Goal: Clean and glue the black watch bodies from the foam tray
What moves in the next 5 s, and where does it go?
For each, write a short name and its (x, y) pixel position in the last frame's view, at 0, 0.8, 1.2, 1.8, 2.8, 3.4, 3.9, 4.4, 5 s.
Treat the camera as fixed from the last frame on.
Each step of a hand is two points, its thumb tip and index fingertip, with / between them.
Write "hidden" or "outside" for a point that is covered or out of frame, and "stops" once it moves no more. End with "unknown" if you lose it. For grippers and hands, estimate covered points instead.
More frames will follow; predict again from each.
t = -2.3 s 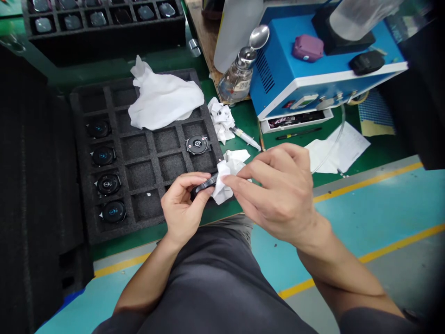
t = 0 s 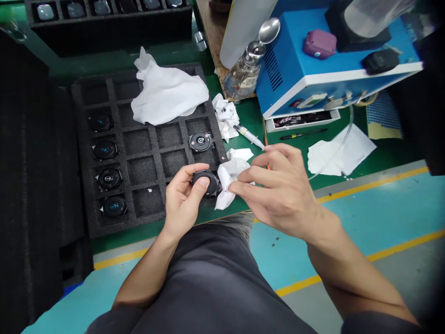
black watch body: (207, 183) (207, 185) (207, 184) (205, 183) (195, 166) (196, 166) (197, 172) (220, 199) (212, 192)
larger white wipe: (229, 182) (227, 180) (227, 181) (232, 182) (268, 163) (272, 157) (269, 170) (286, 160) (286, 160)
glue dispenser pen with tube: (267, 148) (266, 149) (264, 143) (266, 150) (271, 183) stops
left hand: (210, 179)/(209, 168) (216, 181)/(214, 173) (217, 183)/(215, 173) (204, 177)/(206, 169) (203, 170)/(185, 150) (205, 170)/(184, 157) (207, 174)/(190, 163) (228, 207)/(228, 194) (223, 198)/(214, 185)
right hand: (239, 180)/(230, 187) (235, 175)/(227, 181) (232, 178)/(227, 183) (248, 178)/(236, 188) (324, 156)/(309, 141) (317, 144)/(305, 142) (270, 145)/(268, 145) (235, 153)/(241, 161) (247, 135)/(250, 133)

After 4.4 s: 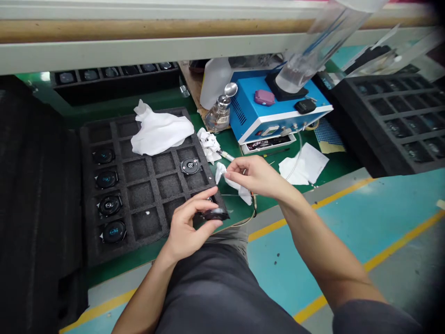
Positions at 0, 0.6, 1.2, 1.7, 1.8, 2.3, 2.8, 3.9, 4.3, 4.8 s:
black watch body: (212, 214) (205, 209) (187, 202) (193, 196) (195, 201) (192, 205) (196, 203) (194, 207) (197, 200) (191, 209)
small white wipe: (221, 172) (225, 174) (211, 181) (199, 187) (220, 182) (197, 198) (210, 200) (197, 200) (216, 192) (194, 205)
left hand: (220, 221)/(218, 209) (214, 213)/(206, 202) (197, 199)/(189, 196) (200, 199)/(196, 190) (203, 200)/(198, 192) (202, 201)/(202, 189) (203, 202)/(203, 193) (203, 202)/(206, 193) (204, 199)/(199, 195) (202, 201)/(200, 201)
right hand: (221, 175)/(227, 181) (226, 163)/(229, 160) (222, 97)/(222, 102) (208, 189)/(202, 193) (216, 178)/(212, 181) (202, 193)/(197, 197) (208, 196)/(206, 200) (203, 199)/(200, 205) (215, 188)/(210, 192) (203, 200)/(195, 203)

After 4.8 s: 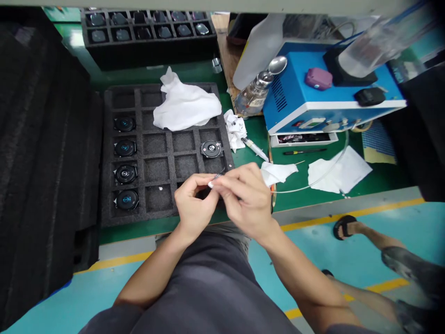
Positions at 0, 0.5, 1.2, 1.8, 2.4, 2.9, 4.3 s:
black watch body: (207, 189) (204, 190) (211, 185) (211, 186) (211, 180) (211, 183) (214, 181)
small white wipe: (211, 185) (208, 187) (219, 176) (219, 175) (224, 179) (223, 176) (230, 176)
right hand: (222, 181)/(213, 183) (215, 182)/(210, 182) (219, 178)/(218, 181) (221, 171)/(219, 174) (228, 171)/(224, 175) (225, 172)/(221, 177) (232, 171)/(228, 174)

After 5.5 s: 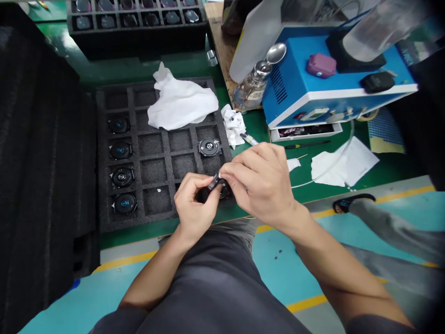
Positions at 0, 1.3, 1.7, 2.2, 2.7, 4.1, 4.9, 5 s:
black watch body: (211, 186) (210, 184) (211, 186) (208, 190) (211, 189) (205, 189) (203, 181) (204, 178)
small white wipe: (220, 174) (243, 173) (221, 177) (215, 179) (220, 178) hidden (211, 170) (214, 165)
left hand: (219, 186)/(214, 186) (220, 186)/(208, 188) (220, 186)/(214, 186) (221, 187)/(214, 187) (221, 189)/(217, 188) (215, 187)/(212, 187) (208, 181)/(205, 182) (208, 179)/(206, 181)
right hand: (224, 171)/(223, 176) (245, 168)/(242, 172) (223, 179)/(219, 183) (220, 177)/(217, 182) (226, 172)/(223, 179) (220, 175)/(215, 183) (220, 170)/(208, 180) (222, 168)/(209, 177)

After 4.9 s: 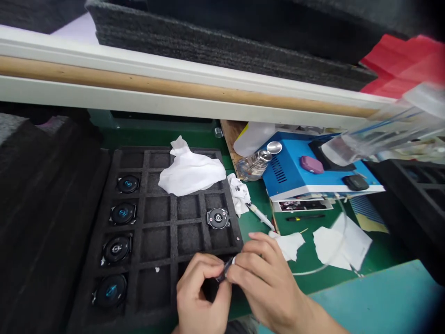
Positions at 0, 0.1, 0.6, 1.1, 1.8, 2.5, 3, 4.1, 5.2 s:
black watch body: (223, 273) (224, 269) (225, 272) (230, 276) (233, 276) (225, 278) (229, 279) (232, 284) (230, 283)
small white wipe: (234, 261) (236, 254) (241, 255) (249, 261) (254, 272) (246, 269) (256, 278) (254, 291) (254, 299)
left hand: (228, 272)/(228, 280) (228, 269)/(229, 277) (232, 271)/(231, 277) (237, 279)/(234, 285) (238, 279)/(235, 286) (235, 277)/(231, 283) (238, 281)/(232, 284) (237, 282)/(236, 293) (230, 278)/(232, 293)
right hand: (245, 265)/(230, 274) (247, 261)/(231, 270) (245, 264)/(235, 269) (248, 272)/(237, 277) (253, 280)/(247, 288) (248, 280)/(234, 285) (261, 272)/(257, 280) (255, 281)/(250, 288) (240, 283)/(240, 288)

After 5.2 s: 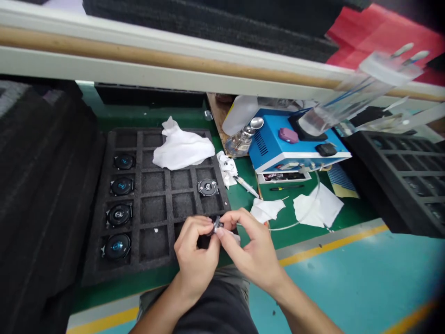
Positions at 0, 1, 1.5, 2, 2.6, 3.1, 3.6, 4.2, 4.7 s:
small white wipe: (232, 237) (227, 235) (227, 238) (227, 224) (224, 224) (228, 216) (230, 222) (227, 225) (226, 221)
left hand: (215, 227)/(215, 234) (211, 227)/(214, 234) (210, 229)/(213, 236) (211, 225)/(214, 215) (217, 226)/(215, 227) (219, 227)/(215, 230) (220, 227)/(215, 230) (217, 227)/(218, 231) (218, 228)/(215, 229)
right hand: (222, 228)/(222, 230) (221, 222)/(223, 236) (219, 225)/(224, 239) (226, 213)/(226, 215) (224, 217)/(219, 217) (229, 211)/(222, 213) (231, 214)/(226, 212) (225, 217)/(219, 223) (226, 211)/(223, 215)

